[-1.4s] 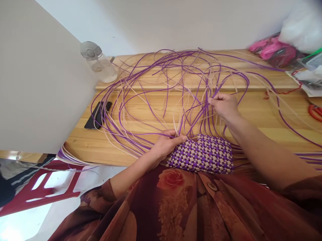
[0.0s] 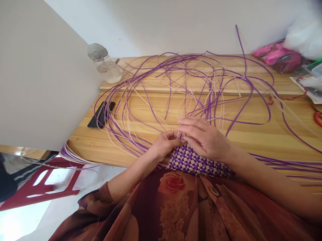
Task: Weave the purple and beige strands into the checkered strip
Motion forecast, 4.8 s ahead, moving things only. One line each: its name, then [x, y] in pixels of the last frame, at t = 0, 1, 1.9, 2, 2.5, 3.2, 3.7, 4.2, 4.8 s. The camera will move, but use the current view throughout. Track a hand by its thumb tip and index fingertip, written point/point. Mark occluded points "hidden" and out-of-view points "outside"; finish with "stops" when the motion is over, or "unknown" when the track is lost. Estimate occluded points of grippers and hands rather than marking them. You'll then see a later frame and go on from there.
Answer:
right hand: [187, 136]/[177, 130] [194, 136]/[185, 131] [184, 148]/[176, 138] [185, 146]/[179, 136] [193, 130]/[189, 134] [194, 138]/[197, 143] [189, 142]/[195, 147] [194, 149]/[194, 141] [194, 162]/[186, 154]

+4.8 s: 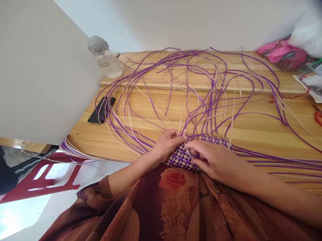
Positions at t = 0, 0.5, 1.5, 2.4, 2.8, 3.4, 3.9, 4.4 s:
left hand: [190, 138]/[181, 140] [189, 136]/[182, 139] [190, 139]/[183, 139] [188, 139]/[183, 139] [188, 138]/[181, 140] [189, 138]/[183, 140] [188, 139]/[186, 134] [183, 136]/[181, 137]
right hand: [194, 158]/[187, 150] [192, 132]/[187, 134] [196, 143]/[194, 145] [177, 132]/[181, 136] unknown

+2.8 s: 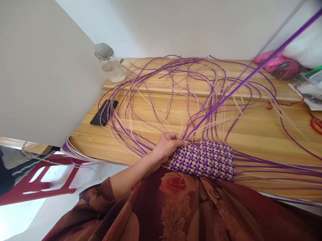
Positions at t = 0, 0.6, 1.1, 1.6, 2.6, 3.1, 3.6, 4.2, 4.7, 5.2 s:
left hand: [190, 142]/[182, 144] [190, 142]/[185, 144] [190, 143]/[188, 138] [184, 140]/[182, 141] [185, 139]/[180, 142] [190, 140]/[182, 143] [189, 139]/[182, 143] [187, 149]/[187, 140] [188, 149]/[183, 143] [189, 143]/[179, 140]

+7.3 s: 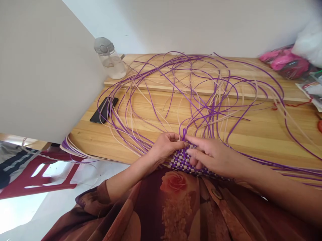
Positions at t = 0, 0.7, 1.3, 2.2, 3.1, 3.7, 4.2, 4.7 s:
left hand: [191, 144]/[184, 143] [189, 143]/[184, 142] [190, 145]/[184, 138] [191, 139]/[184, 142] [187, 136]/[181, 142] [189, 139]/[179, 142] stops
right hand: [188, 147]/[181, 143] [192, 143]/[192, 149] [195, 138]/[198, 143] [199, 142]/[204, 148] [186, 136]/[186, 138] [281, 44]/[259, 71] [206, 147]/[205, 150] [205, 138]/[202, 148]

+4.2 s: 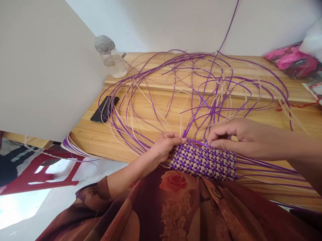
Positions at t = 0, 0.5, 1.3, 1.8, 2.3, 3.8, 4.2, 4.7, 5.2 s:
left hand: [188, 140]/[180, 142] [188, 141]/[181, 142] [187, 141]/[181, 141] [188, 140]/[181, 142] [187, 140]/[182, 142] [184, 139]/[180, 142] [183, 139]/[177, 143] [187, 140]/[182, 144] [182, 134]/[179, 143]
right hand: [206, 149]/[206, 152] [205, 141]/[202, 150] [181, 132]/[182, 133] unknown

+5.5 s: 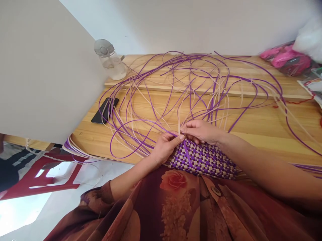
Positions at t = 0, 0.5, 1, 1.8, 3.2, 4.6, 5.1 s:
left hand: [186, 136]/[184, 139] [189, 134]/[180, 140] [186, 141]/[183, 136] [186, 138]/[180, 138] [185, 138]/[181, 143] [187, 140]/[182, 141] [186, 142]/[180, 140]
right hand: [178, 129]/[185, 134] [189, 116]/[196, 123] [204, 98]/[212, 106] [220, 100]/[220, 106] [188, 141]/[181, 136] [192, 126]/[192, 132] [179, 122]/[179, 127]

